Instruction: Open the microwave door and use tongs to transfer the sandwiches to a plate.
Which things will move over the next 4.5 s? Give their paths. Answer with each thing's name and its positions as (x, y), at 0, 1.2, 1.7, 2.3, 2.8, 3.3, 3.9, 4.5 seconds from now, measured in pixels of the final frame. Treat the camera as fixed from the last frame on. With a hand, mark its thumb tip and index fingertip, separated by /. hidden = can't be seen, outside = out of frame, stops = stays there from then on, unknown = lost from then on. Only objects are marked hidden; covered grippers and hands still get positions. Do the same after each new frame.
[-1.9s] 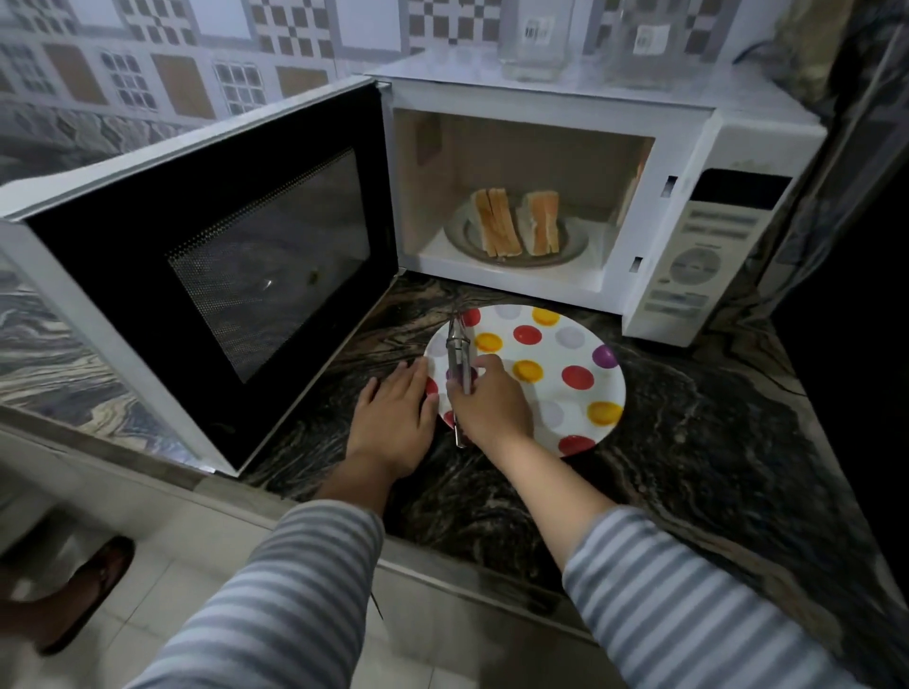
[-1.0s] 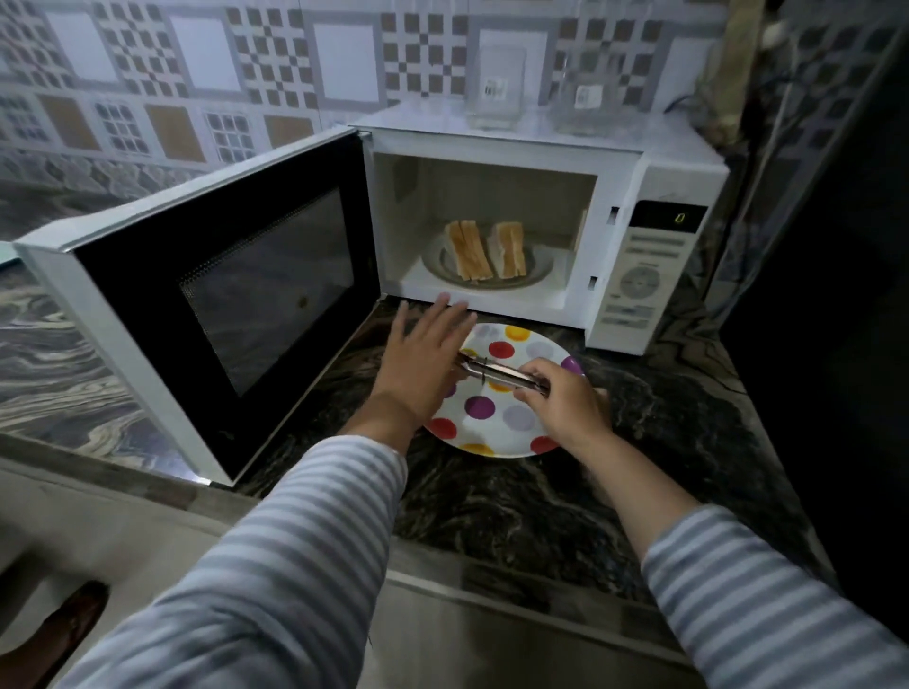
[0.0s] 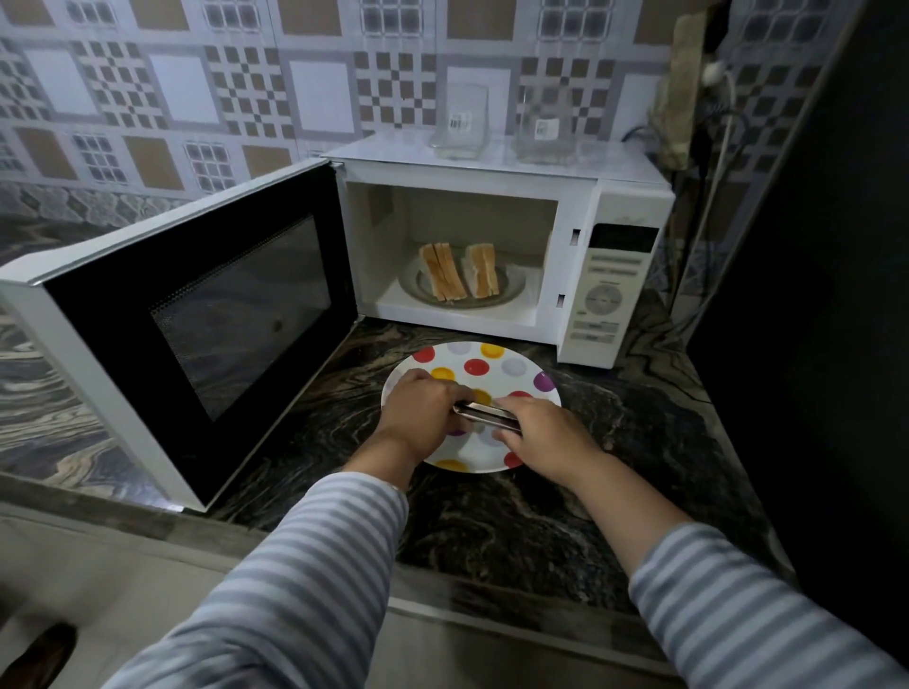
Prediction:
metal tongs: (480, 413) (452, 289) (447, 286) (467, 382) (466, 412) (481, 327) (485, 285) (488, 281)
long sandwich: (442, 271) (442, 271) (439, 267) (453, 355) (448, 382) stops
left hand: (471, 417)/(478, 396) (418, 415)/(388, 372) (412, 413)/(378, 373) (408, 413)/(370, 378) stops
right hand: (493, 428)/(490, 410) (446, 296)/(468, 306) (448, 290)/(466, 303) (475, 400)/(487, 393) (473, 428)/(491, 404) (486, 349)/(506, 351) (484, 293)/(501, 308) (491, 293)/(504, 312)

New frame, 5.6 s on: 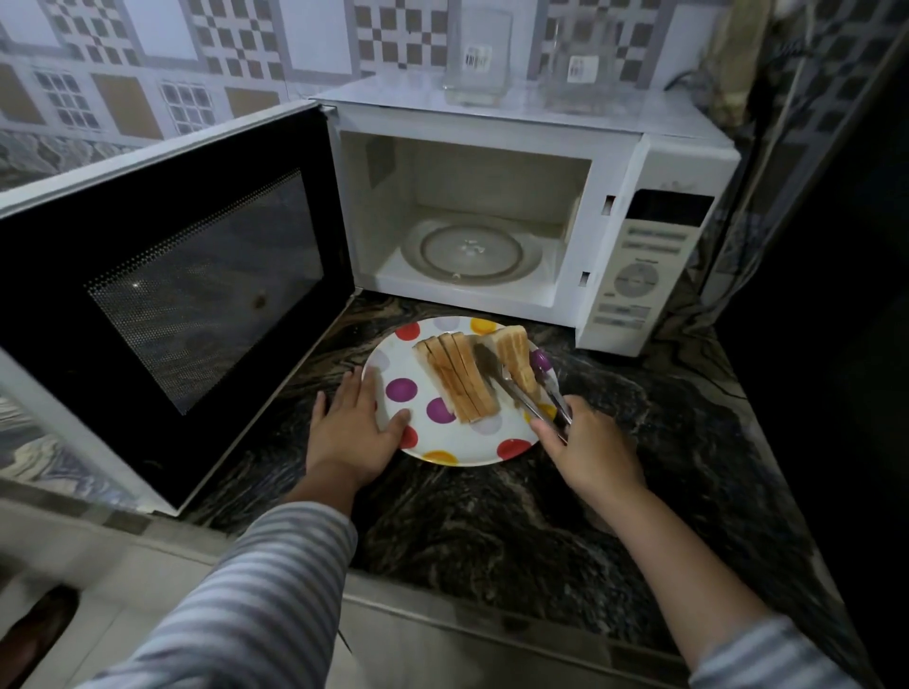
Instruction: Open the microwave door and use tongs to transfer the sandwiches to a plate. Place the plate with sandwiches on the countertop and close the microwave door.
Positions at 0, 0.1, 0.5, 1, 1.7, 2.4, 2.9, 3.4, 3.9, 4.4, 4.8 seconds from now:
metal tongs: (530, 389) (530, 385) (522, 331) (462, 388) (461, 391) (433, 399) (425, 402) (425, 402) (425, 402) (406, 452) (342, 658)
white polka-dot plate: (462, 389) (462, 389) (462, 389) (462, 389) (462, 389) (462, 389) (462, 389) (462, 389) (455, 394) (447, 448) (407, 667)
long sandwich: (456, 376) (456, 376) (456, 376) (456, 376) (456, 376) (456, 376) (456, 376) (456, 376) (456, 376) (438, 424) (384, 616)
shorter sandwich: (513, 359) (513, 361) (498, 376) (498, 376) (498, 376) (498, 376) (498, 376) (498, 376) (498, 376) (498, 450) outside
left hand: (405, 402)/(368, 360) (405, 403)/(368, 360) (411, 405)/(363, 359) (449, 412)/(454, 365) (432, 419)/(427, 365) (412, 428)/(346, 384) (397, 421)/(364, 381) (389, 386)/(362, 348) (384, 392)/(374, 358) (373, 445)/(362, 404) (293, 664)/(264, 590)
right hand: (534, 412)/(555, 405) (537, 407)/(562, 396) (539, 360)/(548, 348) (479, 406)/(478, 402) (499, 405)/(520, 411) (447, 420)/(469, 413) (526, 370)/(526, 366) (538, 387)/(542, 360) (534, 391)/(544, 364) (541, 440)/(542, 393) (522, 598)/(521, 530)

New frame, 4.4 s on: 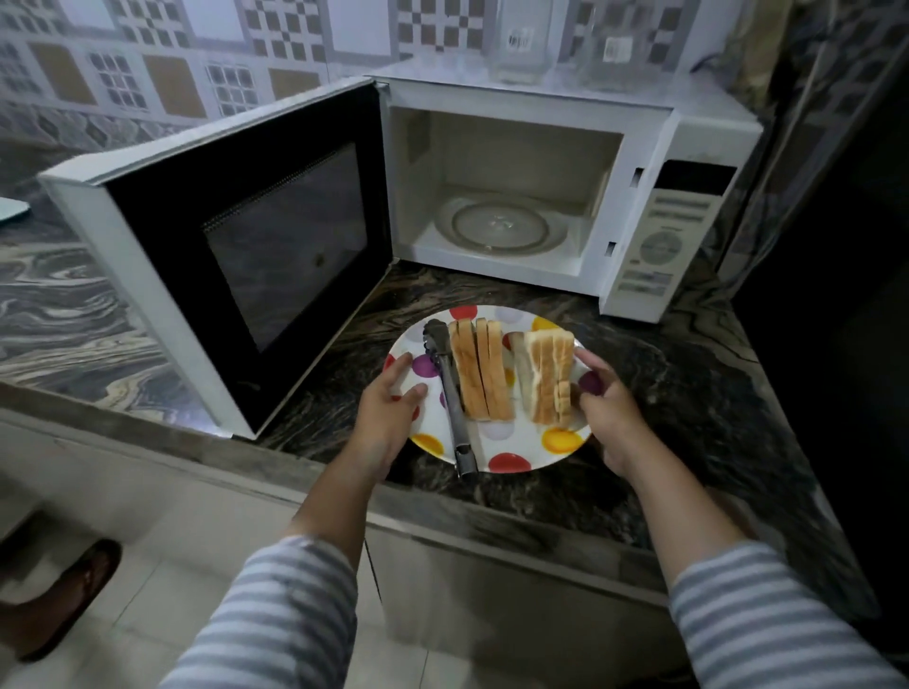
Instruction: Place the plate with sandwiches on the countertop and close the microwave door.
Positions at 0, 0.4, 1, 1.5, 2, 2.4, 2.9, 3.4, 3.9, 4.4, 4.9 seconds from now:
metal tongs: (450, 395) (404, 554) outside outside (17, 400) (116, 329) (142, 323) (142, 323) hidden hidden hidden
white polka-dot plate: (490, 388) (464, 543) outside outside (59, 385) (151, 322) (195, 320) (205, 307) stops
long sandwich: (480, 369) (443, 529) outside outside (36, 365) (139, 304) (174, 291) stops
shorter sandwich: (544, 375) (541, 580) outside outside (63, 370) (168, 315) (210, 301) stops
microwave door: (270, 251) (270, 251) (270, 251) (270, 251) (270, 251) (270, 251) (270, 251) (270, 251) (189, 242) (369, 262) (474, 214)
left hand: (422, 386)/(410, 353) (367, 551)/(337, 496) outside outside outside (75, 308)/(79, 276) (125, 302)/(135, 276) (111, 284)/(125, 268) (226, 145)/(251, 107) (327, 119)/(373, 89) (490, 126)/(476, 85)
right hand: (570, 388)/(572, 348) (557, 511)/(555, 458) (287, 660)/(301, 578) (70, 581)/(117, 506) (145, 370)/(178, 329) (216, 323)/(247, 294) (255, 323)/(274, 295) (240, 307)/(260, 284) (98, 112)/(117, 25) (350, 164)/(434, 114) (571, 142)/(658, 86)

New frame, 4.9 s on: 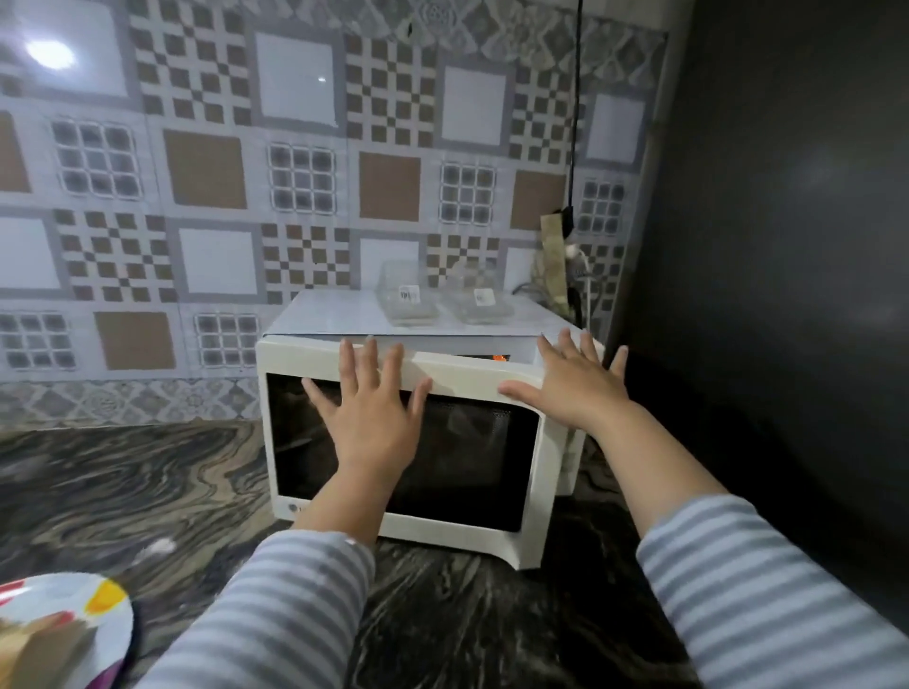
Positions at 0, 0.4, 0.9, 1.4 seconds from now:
microwave door: (409, 448) (412, 435) (414, 431) (405, 427)
left hand: (424, 376)/(396, 340) (431, 362)/(401, 325) (439, 357)/(391, 326) (437, 352)/(391, 326)
right hand: (500, 382)/(540, 331) (497, 363)/(528, 321) (494, 359)/(511, 322) (493, 352)/(514, 331)

